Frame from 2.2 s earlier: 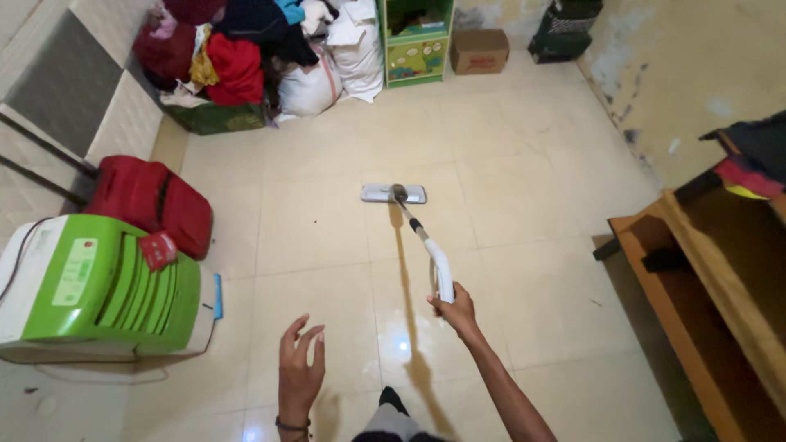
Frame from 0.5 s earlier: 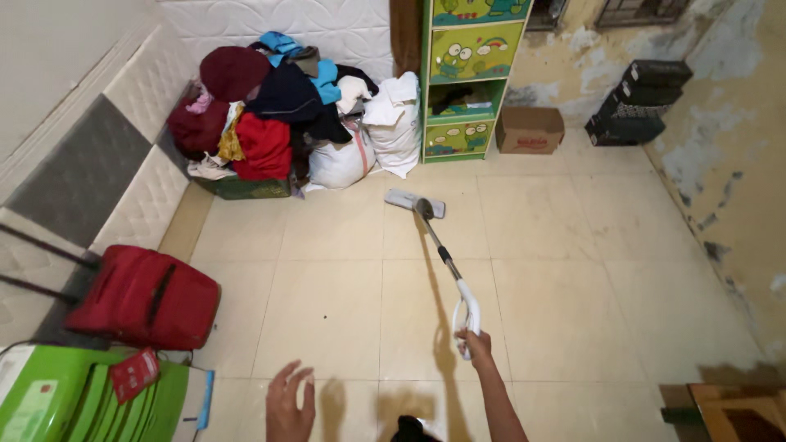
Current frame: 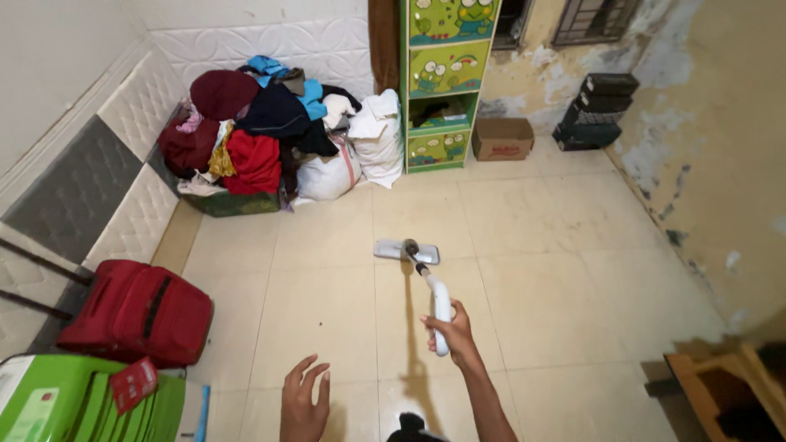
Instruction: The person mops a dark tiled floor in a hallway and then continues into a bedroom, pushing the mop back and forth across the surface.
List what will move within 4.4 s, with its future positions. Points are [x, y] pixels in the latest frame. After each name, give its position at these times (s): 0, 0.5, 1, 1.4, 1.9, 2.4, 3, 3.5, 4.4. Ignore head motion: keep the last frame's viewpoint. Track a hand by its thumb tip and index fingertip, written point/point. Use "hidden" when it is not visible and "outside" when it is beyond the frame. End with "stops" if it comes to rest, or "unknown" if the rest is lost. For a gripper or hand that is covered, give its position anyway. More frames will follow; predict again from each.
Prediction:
flat mop with white handle: [422, 269] [411, 393] outside outside outside [457, 402] [427, 354] [420, 247] [384, 295]
left hand: [327, 375]/[325, 365] outside outside outside outside outside outside [395, 407]/[396, 394] [395, 430]/[371, 396]
right hand: [424, 318]/[442, 303] outside outside outside outside outside [441, 419]/[452, 404] [443, 290]/[449, 286] [372, 377]/[386, 367]

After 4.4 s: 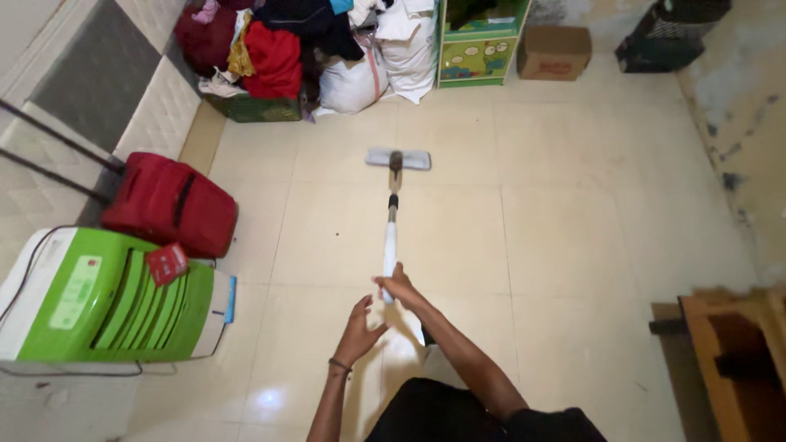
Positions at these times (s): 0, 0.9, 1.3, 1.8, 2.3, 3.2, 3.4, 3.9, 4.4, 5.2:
flat mop with white handle: [393, 203] [382, 346] [426, 431] outside [389, 336] [402, 164] [413, 136] [409, 188] [415, 347] outside
left hand: [389, 322]/[371, 292] [378, 436]/[373, 431] outside outside [399, 418]/[401, 435] [410, 216]/[410, 223] [426, 177]/[426, 186] [411, 249]/[410, 257] outside outside
right hand: [374, 277]/[389, 270] outside/[471, 438] outside outside [521, 438]/[520, 419] [487, 250]/[491, 240] [508, 247]/[509, 238] [543, 277]/[544, 266] outside/[555, 417] outside

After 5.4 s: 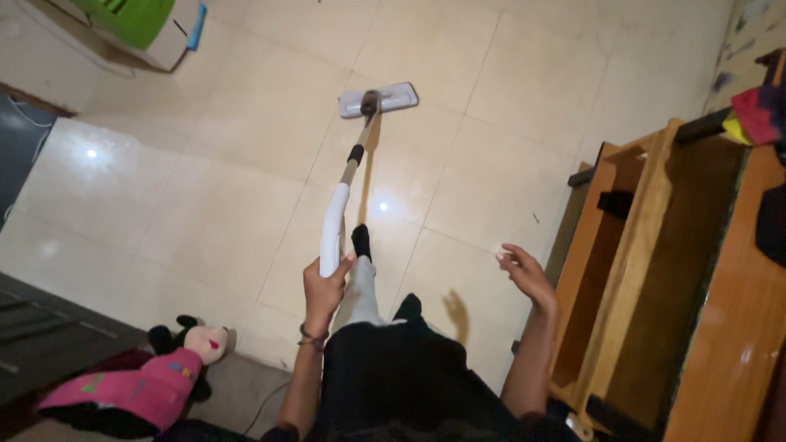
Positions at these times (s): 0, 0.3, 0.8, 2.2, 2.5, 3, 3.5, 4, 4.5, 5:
flat mop with white handle: [356, 155] [350, 130] [330, 52] outside outside outside [343, 55] [352, 144] [375, 115] [385, 35]
left hand: [351, 256]/[348, 267] [340, 228]/[335, 233] [338, 133]/[334, 134] outside outside [326, 60]/[327, 60] [307, 157]/[310, 153] [289, 245]/[297, 224] [352, 204]/[349, 201] [351, 104]/[349, 114]
right hand: [499, 259]/[503, 250] [459, 219]/[465, 210] [418, 148]/[429, 141] [482, 6]/[487, 11] [488, 32]/[493, 36] [433, 41]/[441, 43] [434, 150]/[445, 146] [444, 270]/[453, 260] [463, 315]/[471, 303] [472, 231]/[482, 225]

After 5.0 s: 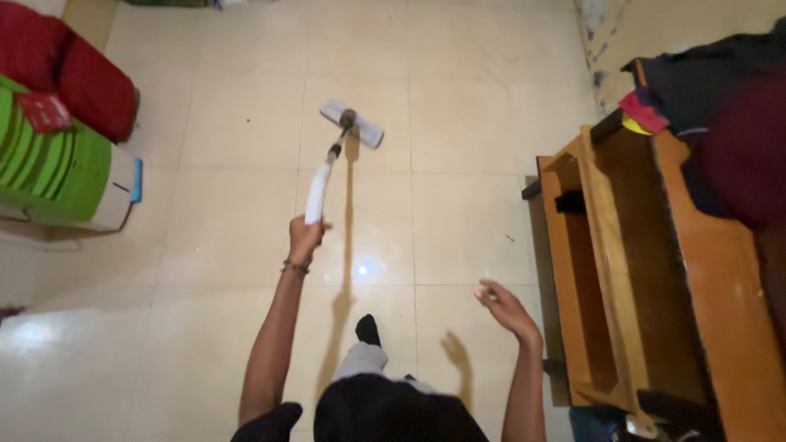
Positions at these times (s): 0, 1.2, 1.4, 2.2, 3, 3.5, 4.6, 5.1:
flat mop with white handle: [334, 152] outside outside outside [348, 15] [350, 72] [390, 199] [354, 218]
left hand: [323, 218]/[324, 227] [341, 21]/[336, 23] [354, 20]/[353, 21] outside [340, 73]/[343, 74] [344, 146]/[339, 138] [386, 286]/[383, 278] [356, 261]/[351, 269]
right hand: [477, 293]/[481, 282] [453, 58]/[455, 58] [449, 58]/[451, 59] [442, 16]/[446, 22] [446, 106]/[449, 108] [460, 184]/[463, 184] [552, 374]/[550, 359] [496, 397]/[493, 376]

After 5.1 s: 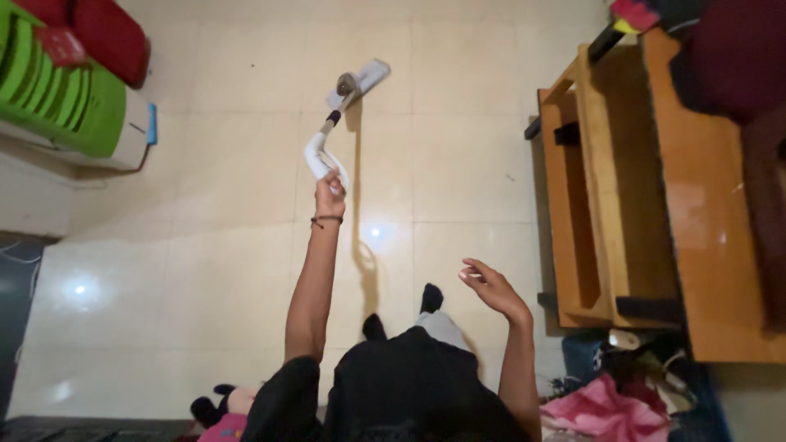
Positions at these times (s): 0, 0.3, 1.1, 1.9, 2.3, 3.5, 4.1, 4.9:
flat mop with white handle: [333, 119] [318, 139] [339, 132] [354, 65] [336, 76] [340, 93] [340, 97] outside
left hand: [337, 163]/[332, 169] [304, 162]/[305, 177] [350, 200]/[339, 198] [380, 101]/[364, 68] [374, 129]/[363, 108] [300, 219]/[295, 207] [242, 201]/[235, 194] [274, 38]/[268, 34]
right hand: [464, 278]/[465, 265] [468, 297]/[470, 284] [479, 249]/[483, 235] [440, 184]/[442, 178] [365, 109]/[353, 124] [368, 158]/[378, 163] [381, 174]/[390, 173] [331, 11]/[336, 18]

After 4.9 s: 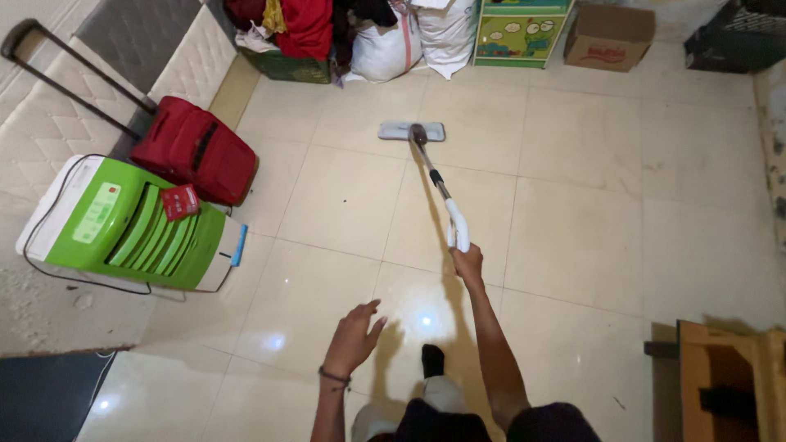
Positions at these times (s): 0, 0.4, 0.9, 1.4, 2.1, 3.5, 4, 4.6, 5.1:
flat mop with white handle: [436, 178] [439, 215] [435, 176] [449, 284] [499, 433] outside [466, 379] [435, 242] [416, 165]
left hand: [382, 323]/[377, 306] [351, 340]/[345, 329] [404, 331]/[400, 312] [346, 440]/[337, 420] outside outside outside [365, 339]/[361, 322] [362, 255]/[359, 238]
right hand: [450, 249]/[454, 254] [453, 312]/[460, 307] [441, 251]/[446, 253] [457, 372]/[462, 366] outside outside outside [444, 334]/[454, 329] [426, 239]/[438, 240]

